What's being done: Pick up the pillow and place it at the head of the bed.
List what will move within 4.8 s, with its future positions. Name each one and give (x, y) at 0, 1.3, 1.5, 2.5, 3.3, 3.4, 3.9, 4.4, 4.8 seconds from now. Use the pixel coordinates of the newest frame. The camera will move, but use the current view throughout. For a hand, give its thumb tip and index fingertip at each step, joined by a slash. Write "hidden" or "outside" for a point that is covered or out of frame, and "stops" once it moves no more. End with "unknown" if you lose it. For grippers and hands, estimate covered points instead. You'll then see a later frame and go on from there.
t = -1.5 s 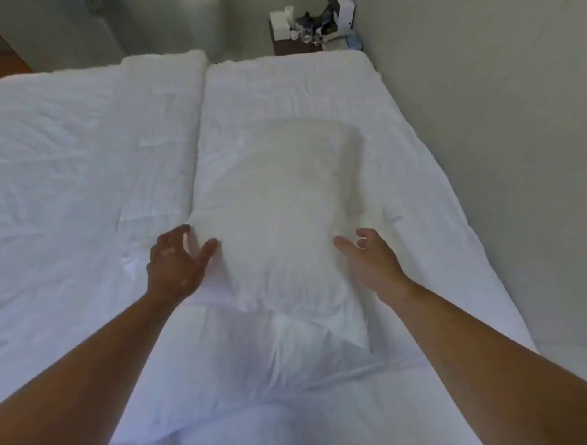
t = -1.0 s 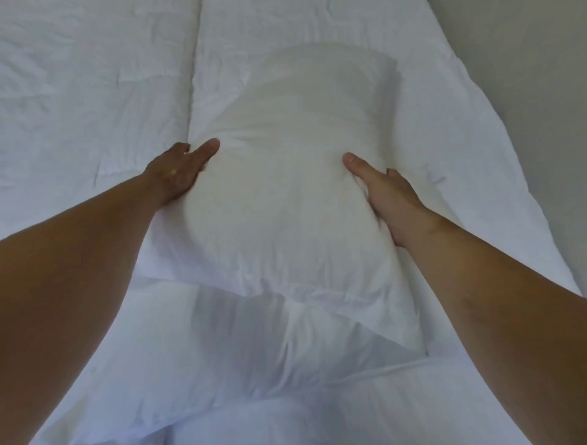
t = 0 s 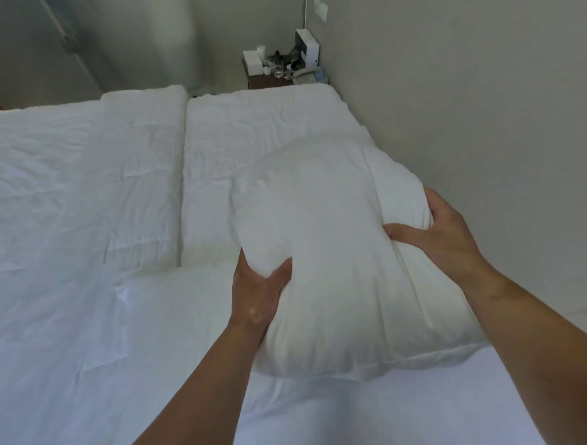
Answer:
white pillow: (339, 257) (532, 349) (535, 352) (509, 344) (559, 289) (544, 289) (521, 283) (512, 277) (517, 285)
left hand: (296, 259)/(269, 235) (537, 434)/(470, 392) (541, 418)/(459, 369) (485, 261)/(511, 247) (528, 196)/(530, 190) (518, 200)/(520, 194) (483, 192)/(491, 183) (483, 192)/(494, 176) (482, 192)/(508, 173)
right hand: (385, 230)/(400, 186) outside outside outside outside outside outside outside outside

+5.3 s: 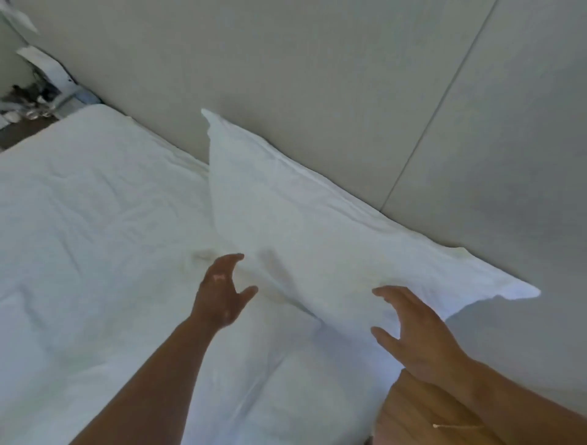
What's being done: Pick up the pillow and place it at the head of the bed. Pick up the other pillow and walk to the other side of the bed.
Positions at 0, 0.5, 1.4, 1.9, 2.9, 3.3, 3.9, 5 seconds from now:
white pillow: (174, 358) (174, 358) (174, 358) outside outside hidden hidden hidden
left hand: (257, 287)/(238, 263) outside outside outside/(172, 444) outside unknown
right hand: (372, 330)/(373, 293) (354, 414)/(342, 391) (95, 406)/(92, 374) (86, 395)/(98, 359) outside unknown

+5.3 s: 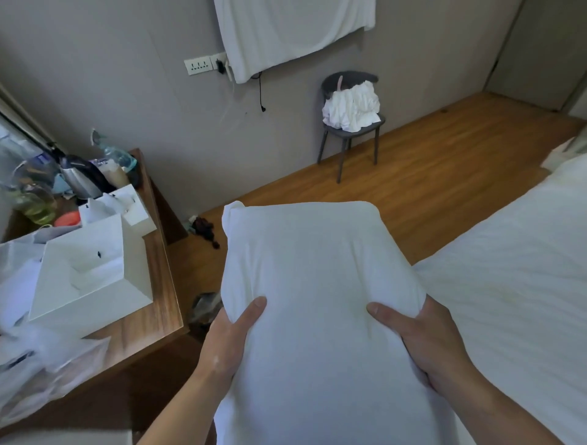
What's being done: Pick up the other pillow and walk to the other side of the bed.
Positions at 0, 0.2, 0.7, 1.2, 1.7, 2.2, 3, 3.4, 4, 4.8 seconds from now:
white pillow: (321, 321) (309, 254) (317, 161) (343, 114) (412, 77) (475, 63) (584, 33) outside outside outside
left hand: (262, 297)/(257, 289) (263, 231)/(261, 231) (287, 138)/(284, 144) (326, 95)/(324, 100) (403, 60)/(403, 52) (467, 44)/(461, 55) (576, 19)/(567, 28) outside outside outside
right hand: (368, 308)/(384, 290) (347, 242)/(363, 230) (346, 152)/(359, 150) (365, 108)/(382, 114) (433, 84)/(445, 83) (496, 62)/(512, 65) outside outside outside outside

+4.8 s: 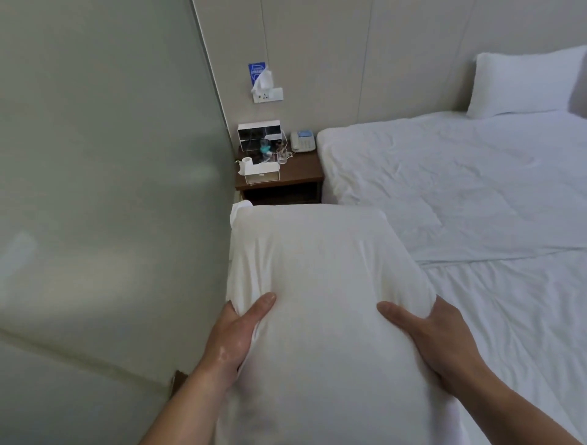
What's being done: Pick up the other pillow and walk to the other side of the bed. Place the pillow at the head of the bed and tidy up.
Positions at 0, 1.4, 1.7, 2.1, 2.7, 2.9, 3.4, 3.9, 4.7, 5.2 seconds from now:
white pillow: (328, 321) (311, 112) (324, 101) (353, 86) (376, 90) (378, 95) (380, 121) (372, 119) (369, 124) (367, 96)
left hand: (274, 295)/(265, 294) (293, 101)/(292, 102) (308, 92)/(305, 90) (339, 74)/(338, 79) (376, 72)/(377, 76) (381, 75)/(383, 82) (381, 106)/(376, 111) (360, 109)/(355, 117) (351, 121)/(351, 123) (351, 90)/(352, 90)
right hand: (379, 309)/(396, 301) (332, 106)/(344, 109) (342, 97)/(355, 102) (371, 83)/(383, 87) (392, 84)/(405, 92) (393, 93)/(403, 103) (386, 117)/(391, 134) (387, 104)/(392, 102) (386, 117)/(387, 115) (394, 90)/(399, 85)

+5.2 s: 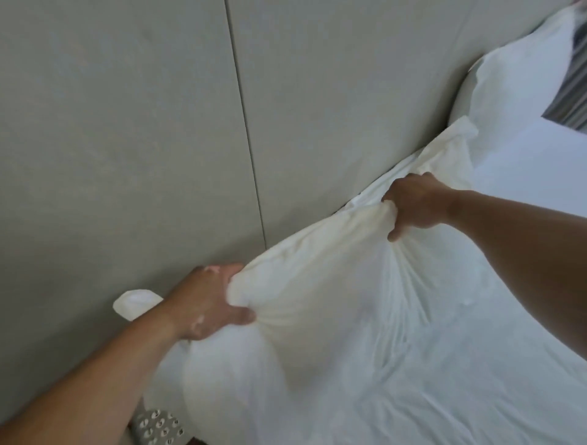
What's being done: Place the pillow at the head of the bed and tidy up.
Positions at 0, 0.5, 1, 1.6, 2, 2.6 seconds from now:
white pillow: (321, 303) (283, 252) (289, 252) (287, 249) (288, 253) (295, 272)
left hand: (256, 317)/(253, 285) (242, 259)/(216, 223) (244, 267)/(241, 243) (230, 255)/(219, 235) (235, 260)/(223, 236) (192, 249)/(189, 246)
right hand: (387, 241)/(394, 221) (357, 200)/(340, 163) (360, 189)/(353, 175) (344, 191)/(349, 172) (343, 203)/(332, 172) (403, 258)/(409, 217)

